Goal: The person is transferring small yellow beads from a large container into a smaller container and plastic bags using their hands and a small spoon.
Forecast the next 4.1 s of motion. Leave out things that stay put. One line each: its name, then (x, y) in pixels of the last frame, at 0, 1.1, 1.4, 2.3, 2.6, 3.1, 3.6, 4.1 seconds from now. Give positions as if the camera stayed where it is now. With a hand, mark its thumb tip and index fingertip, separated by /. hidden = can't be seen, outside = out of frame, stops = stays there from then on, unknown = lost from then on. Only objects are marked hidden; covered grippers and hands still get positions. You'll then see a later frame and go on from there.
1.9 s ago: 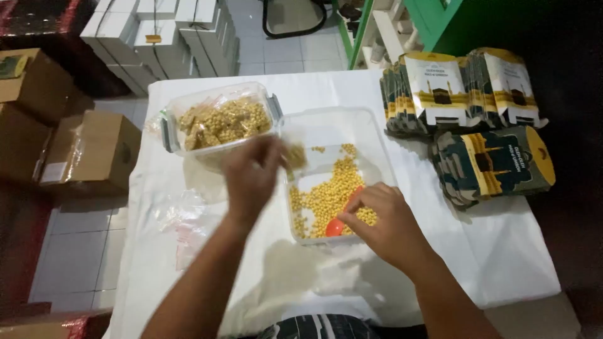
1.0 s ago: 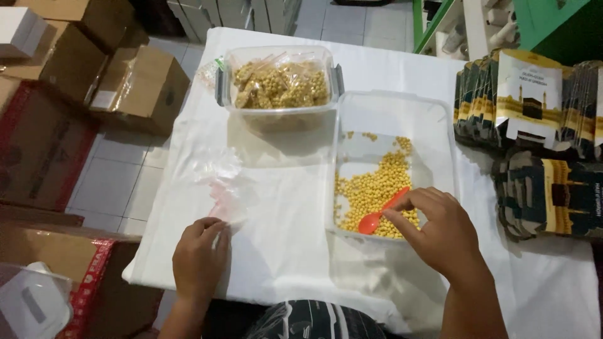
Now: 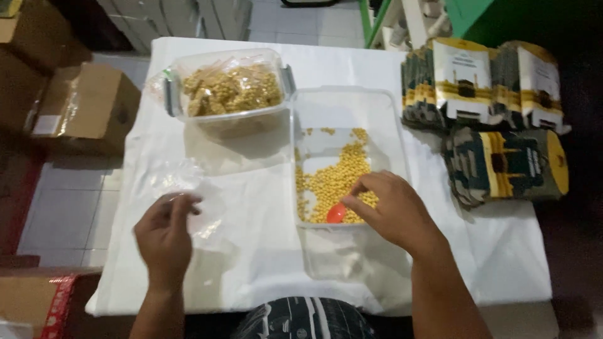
small clear zip bag: (201, 215) (362, 180) (359, 179) (352, 179) (354, 181) (349, 170) (348, 179) (346, 155)
left hand: (183, 194)/(198, 199) (366, 175)/(359, 171) (364, 175)/(354, 172) (353, 173)/(352, 172) (354, 177)/(352, 174) (358, 185)/(366, 156) (357, 189)/(368, 167) (349, 153)/(349, 138)
right hand: (342, 198)/(352, 203) (359, 171)/(362, 177) (355, 177)/(361, 182) (355, 179)/(361, 185) (356, 179)/(361, 182) (356, 179)/(359, 172) (357, 171)/(364, 182) (358, 185)/(348, 182)

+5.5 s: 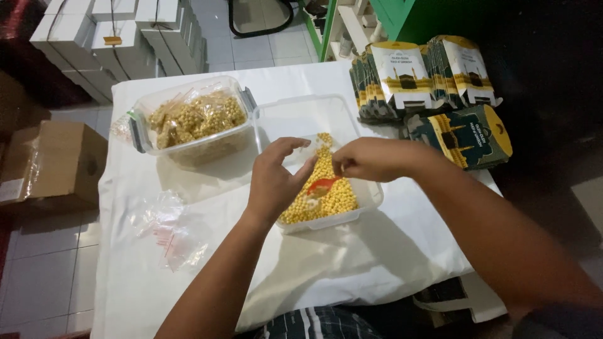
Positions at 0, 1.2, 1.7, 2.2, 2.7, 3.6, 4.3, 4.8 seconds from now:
small red plastic spoon: (327, 183) (351, 153) (340, 172) (327, 206) (347, 178) (349, 152) (345, 156) (313, 210)
small clear zip bag: (307, 155) (313, 170) (305, 158) (306, 162) (311, 164) (314, 172) (313, 162) (311, 159)
left hand: (315, 157)/(308, 141) (327, 178)/(317, 155) (309, 156)/(306, 144) (317, 160)/(309, 147) (320, 163)/(311, 149) (323, 177)/(317, 158) (322, 166)/(313, 151) (318, 162)/(309, 149)
right hand: (342, 178)/(338, 179) (371, 144)/(364, 147) (355, 160)/(358, 170) (338, 192)/(334, 200) (361, 172)/(357, 173) (364, 141)/(365, 140) (363, 147)/(366, 150) (326, 201)/(324, 204)

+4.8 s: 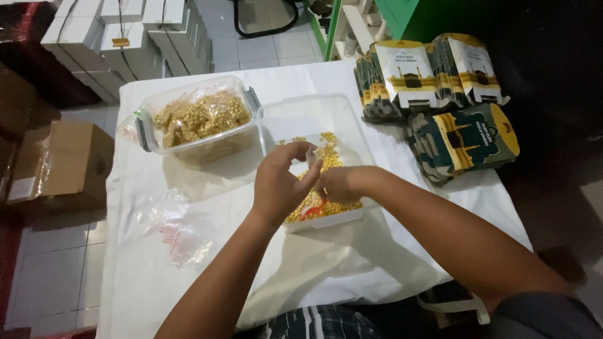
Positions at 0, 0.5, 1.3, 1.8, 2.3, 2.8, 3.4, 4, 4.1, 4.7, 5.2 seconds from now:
small red plastic spoon: (316, 209) (327, 193) (342, 145) (321, 202) (315, 205) stops
small clear zip bag: (314, 158) (309, 158) (313, 168) (318, 166) (326, 159) (324, 161) (324, 165) (322, 162) stops
left hand: (321, 161)/(311, 147) (317, 159)/(310, 144) (328, 173)/(316, 159) (324, 164)/(314, 159) (312, 153)/(314, 151) (315, 156)/(318, 151) (319, 160)/(318, 153) (311, 154)/(311, 149) (311, 154)/(312, 149) (321, 166)/(320, 158) (314, 159)/(314, 154)
right hand: (329, 200)/(328, 203) (346, 181)/(335, 181) (367, 138)/(363, 137) (331, 193)/(334, 175) (319, 171)/(320, 151) (331, 149)/(330, 154) (326, 159)/(326, 164) (330, 152)/(330, 159) (330, 151)/(328, 157) (324, 162)/(322, 167) (327, 159)/(336, 166)

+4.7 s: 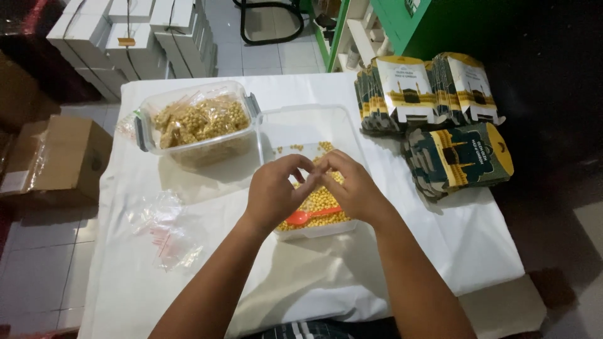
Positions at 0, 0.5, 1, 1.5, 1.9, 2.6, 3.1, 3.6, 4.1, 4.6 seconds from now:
small clear zip bag: (318, 172) (317, 171) (163, 87) (165, 119) hidden hidden hidden hidden hidden hidden
small clear zip bag: hidden hidden hidden hidden hidden (179, 247) (170, 209) (306, 153) (316, 169) (314, 168)
left hand: (315, 177)/(315, 169) (308, 170)/(309, 164) (151, 81)/(145, 88) (163, 114)/(161, 108) (185, 138)/(183, 135) (179, 261)/(174, 276) (181, 204)/(175, 201) (290, 148)/(293, 127) (320, 164)/(316, 158) (308, 160)/(311, 155)
right hand: (318, 173)/(316, 179) (322, 171)/(330, 178) (309, 191)/(328, 199) (316, 183)/(327, 200) (314, 187)/(324, 201) (306, 197)/(324, 204) (307, 192)/(317, 197) (317, 157)/(315, 158) (315, 164)/(320, 166) (319, 159)/(322, 165)

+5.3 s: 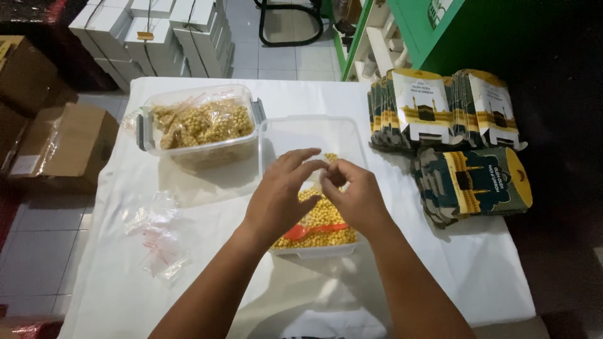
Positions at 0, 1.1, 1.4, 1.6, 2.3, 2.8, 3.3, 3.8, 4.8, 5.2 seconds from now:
small red plastic spoon: (308, 231) (308, 231) (308, 231) (308, 231) (302, 235) (310, 199) (303, 216) (308, 236) (350, 181) (348, 183)
small clear zip bag: (316, 184) (315, 193) (316, 193) (315, 190) (310, 165) (308, 167) (309, 171) (310, 175) (314, 188) (314, 190)
left hand: (314, 197)/(326, 164) (323, 196)/(330, 179) (323, 196)/(328, 181) (323, 197)/(325, 180) (314, 171)/(305, 156) (312, 168)/(302, 157) (317, 177)/(306, 159) (318, 182)/(307, 163) (324, 201)/(320, 172) (322, 202)/(321, 175)
right hand: (318, 175)/(324, 184) (318, 181)/(320, 189) (319, 186)/(318, 191) (318, 186)/(319, 186) (335, 236)/(338, 232) (338, 207)/(329, 204) (329, 217)/(330, 224) (326, 227)/(320, 235) (376, 169)/(369, 180) (367, 174)/(373, 191)

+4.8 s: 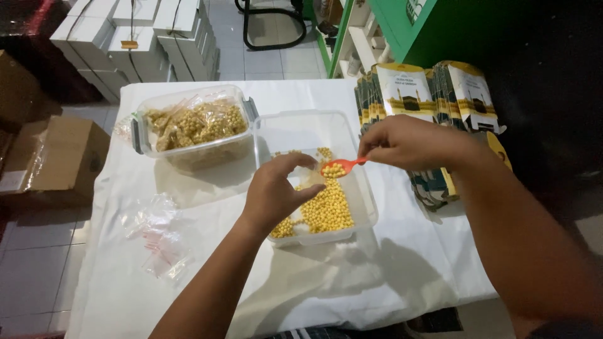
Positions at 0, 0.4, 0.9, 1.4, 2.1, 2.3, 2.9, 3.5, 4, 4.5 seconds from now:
small red plastic spoon: (343, 167) (341, 168) (330, 195) (331, 213) (353, 173) (351, 164) (340, 164) (336, 201) (328, 218) (322, 204)
small clear zip bag: (309, 177) (310, 179) (306, 164) (306, 165) (309, 177) (310, 181) (309, 182) (305, 172) stops
left hand: (319, 188)/(314, 161) (317, 189)/(315, 164) (313, 166)/(304, 153) (313, 168)/(304, 154) (315, 185)/(309, 163) (316, 191)/(312, 170) (317, 189)/(313, 169) (313, 175)/(307, 162) (314, 175)/(307, 162) (311, 172)/(306, 158)
right hand: (367, 153)/(361, 164) (359, 158)/(365, 174) (344, 176)/(347, 181) (338, 188)/(338, 206) (374, 156)/(368, 166) (374, 150)/(366, 154) (360, 153)/(355, 153) (342, 183)/(345, 187) (332, 205)/(334, 209) (332, 190)/(333, 194)

